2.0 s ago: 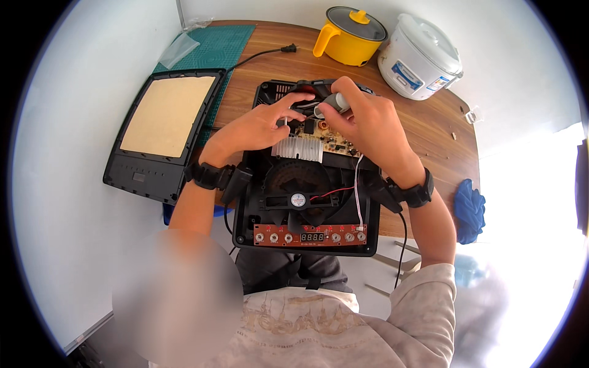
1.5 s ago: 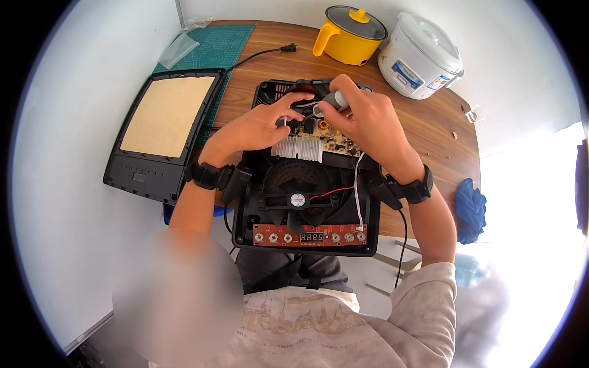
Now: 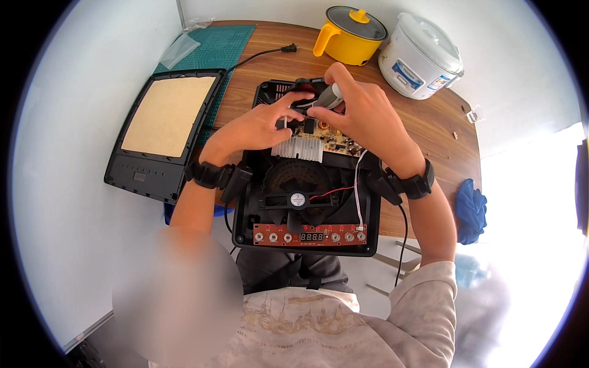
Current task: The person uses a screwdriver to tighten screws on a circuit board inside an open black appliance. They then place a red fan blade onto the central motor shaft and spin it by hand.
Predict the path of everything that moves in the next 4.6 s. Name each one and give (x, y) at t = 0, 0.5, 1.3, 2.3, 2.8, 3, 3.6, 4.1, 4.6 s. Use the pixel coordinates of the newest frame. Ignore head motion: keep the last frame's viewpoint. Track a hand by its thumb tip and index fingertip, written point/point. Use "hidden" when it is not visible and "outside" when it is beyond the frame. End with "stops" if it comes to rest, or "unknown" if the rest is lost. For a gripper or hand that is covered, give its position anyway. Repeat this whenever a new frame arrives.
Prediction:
grey and white handled screwdriver: (325, 100) (321, 106) (317, 93) (306, 98) (305, 102) (313, 86) (323, 94) (334, 106) (335, 110)
left hand: (288, 133)/(307, 94) (290, 135)/(308, 96) (288, 134)/(302, 90) (289, 131)/(302, 90) (298, 124)/(302, 98) (303, 112)/(305, 99) (305, 111)/(309, 98) (305, 113)/(315, 102) (303, 117)/(315, 103)
right hand: (318, 106)/(333, 85) (313, 110)/(327, 89) (309, 93)/(323, 77) (299, 89)/(312, 73) (286, 84)/(323, 80) (301, 85)/(331, 90) (314, 93)/(337, 95) (331, 103)/(344, 98) (333, 107)/(344, 100)

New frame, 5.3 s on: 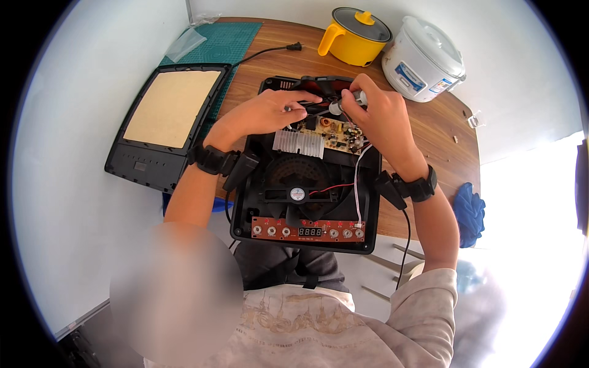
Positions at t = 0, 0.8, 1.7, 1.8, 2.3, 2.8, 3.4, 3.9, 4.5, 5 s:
grey and white handled screwdriver: (340, 107) (346, 110) (316, 91) (315, 92) (317, 92) (320, 90) (318, 91) (324, 94) (321, 102) (322, 106)
left hand: (305, 114)/(318, 100) (305, 115)/(318, 99) (310, 112)/(305, 109) (310, 112)/(303, 110) (310, 112)/(308, 112) (318, 111)/(307, 103) (317, 109)/(301, 105) (320, 113)/(318, 105) (319, 119)/(312, 107) (317, 123)/(313, 109)
right hand: (343, 94)/(356, 93) (351, 102)/(360, 101) (315, 95)/(325, 80) (310, 96)/(323, 80) (295, 98)/(324, 84) (299, 85)/(336, 87) (323, 87)/(332, 77) (319, 100)/(328, 83) (316, 116)/(324, 96) (321, 117)/(326, 101)

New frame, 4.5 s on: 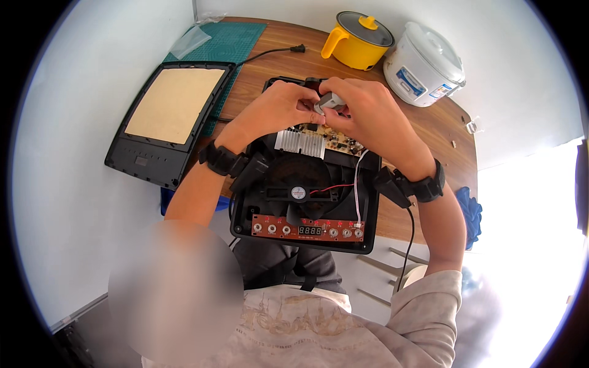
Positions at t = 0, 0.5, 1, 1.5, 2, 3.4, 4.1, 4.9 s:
grey and white handled screwdriver: (326, 102) (326, 106) (328, 106) (336, 97) (340, 96) (329, 97) (312, 90) (328, 91)
left hand: (322, 120)/(315, 108) (319, 124)/(316, 110) (319, 122)/(317, 111) (324, 113)/(317, 107) (324, 110)/(320, 104) (314, 107)/(316, 104) (312, 114)/(307, 109) (325, 111)/(305, 113)
right hand: (320, 116)/(328, 96) (325, 117)/(330, 101) (321, 116)/(330, 100) (333, 98)/(343, 89) (335, 98)/(349, 89) (323, 103)/(337, 86) (305, 94)/(326, 88) (326, 90)/(341, 81)

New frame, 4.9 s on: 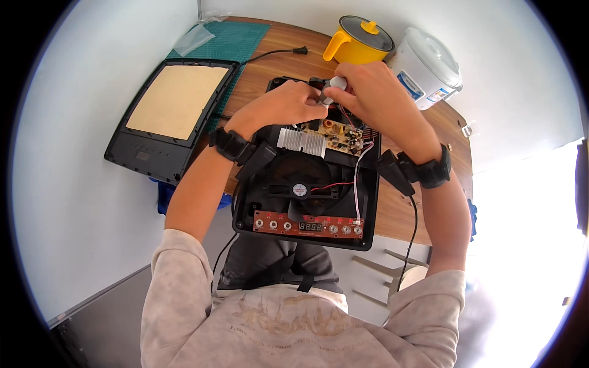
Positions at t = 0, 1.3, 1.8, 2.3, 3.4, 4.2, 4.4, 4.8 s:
grey and white handled screwdriver: (330, 91) (330, 97) (330, 99) (331, 100) (331, 101) (332, 100) (330, 95) (317, 88)
left hand: (326, 111)/(305, 112) (326, 116)/(319, 108) (326, 117)/(317, 109) (326, 118)/(319, 109) (327, 118)/(318, 108) (328, 118)/(320, 108) (322, 115)/(315, 108) (318, 116)/(314, 111)
right hand: (329, 90)/(343, 82) (331, 105)/(332, 89) (331, 107)/(332, 91) (332, 109)/(334, 94) (334, 111)/(334, 95) (334, 110)/(333, 94) (327, 103)/(332, 92) (304, 94)/(328, 88)

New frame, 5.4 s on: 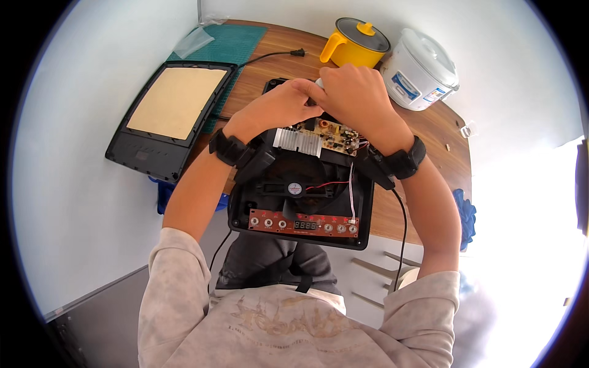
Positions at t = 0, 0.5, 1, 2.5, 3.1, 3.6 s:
grey and white handled screwdriver: (319, 85) (323, 85) (319, 89) (305, 95) (316, 106) (356, 115)
left hand: (320, 110)/(321, 106) (321, 110)/(308, 103) (317, 109)/(311, 101) (306, 123)/(300, 111) (303, 118)/(308, 108) (307, 99)/(286, 93)
right hand: (300, 88)/(336, 94) (311, 93)/(331, 87) (310, 98)/(327, 89) (298, 108)/(309, 90) (305, 111)/(317, 96) (366, 120)/(360, 108)

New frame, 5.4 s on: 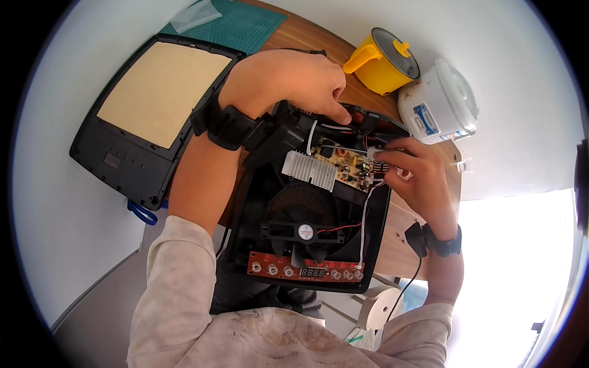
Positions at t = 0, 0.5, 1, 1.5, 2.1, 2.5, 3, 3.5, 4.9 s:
grey and white handled screwdriver: (375, 155) (371, 147) (372, 147) (374, 149) (374, 151) (375, 150) (368, 148) (355, 160) (374, 149)
right hand: (390, 169)/(380, 156) (388, 157)/(377, 146) (388, 152)/(378, 142) (390, 149)/(381, 140) (392, 149)/(382, 143) (379, 159)/(378, 144) (375, 157)/(376, 149) (359, 172)/(375, 179) (385, 160)/(378, 142)

